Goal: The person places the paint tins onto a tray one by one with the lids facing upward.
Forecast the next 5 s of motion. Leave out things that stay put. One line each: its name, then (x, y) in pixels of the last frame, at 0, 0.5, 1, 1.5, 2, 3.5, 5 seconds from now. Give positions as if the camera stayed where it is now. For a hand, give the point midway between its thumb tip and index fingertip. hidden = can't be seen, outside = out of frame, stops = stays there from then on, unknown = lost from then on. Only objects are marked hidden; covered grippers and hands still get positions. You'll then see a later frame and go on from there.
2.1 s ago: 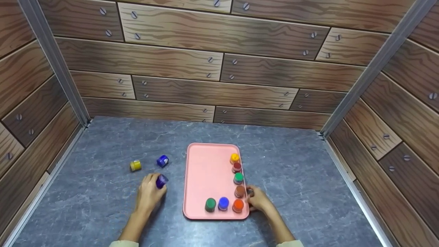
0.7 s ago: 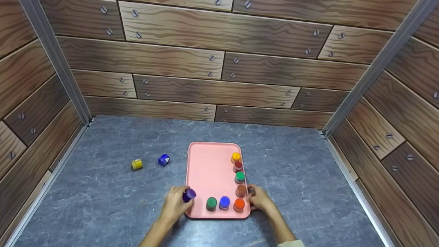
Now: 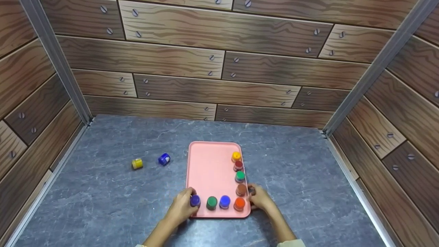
left hand: (203, 202) (204, 204) (205, 199) (186, 176) (173, 161) (174, 161) (170, 159)

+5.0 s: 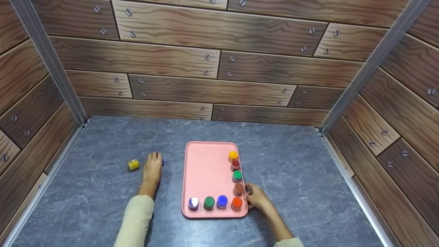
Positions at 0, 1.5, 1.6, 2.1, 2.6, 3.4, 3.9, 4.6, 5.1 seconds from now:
dark blue paint tin: (163, 162) (167, 161) (169, 162) (180, 169) (188, 175) (194, 186) stops
left hand: (166, 160) (176, 163) (178, 163) (189, 170) (197, 175) (202, 188) (202, 188) (172, 156) (149, 162)

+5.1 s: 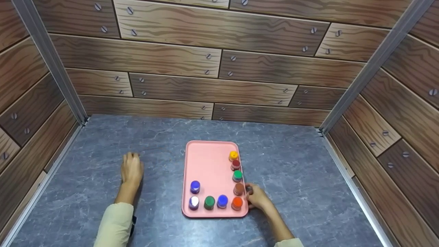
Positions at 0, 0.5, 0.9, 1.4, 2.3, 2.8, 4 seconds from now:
yellow paint tin: hidden hidden hidden (137, 167) (146, 166) (152, 166) (173, 166)
left hand: (149, 161) (147, 162) (145, 160) (144, 168) (154, 163) (160, 163) (182, 164)

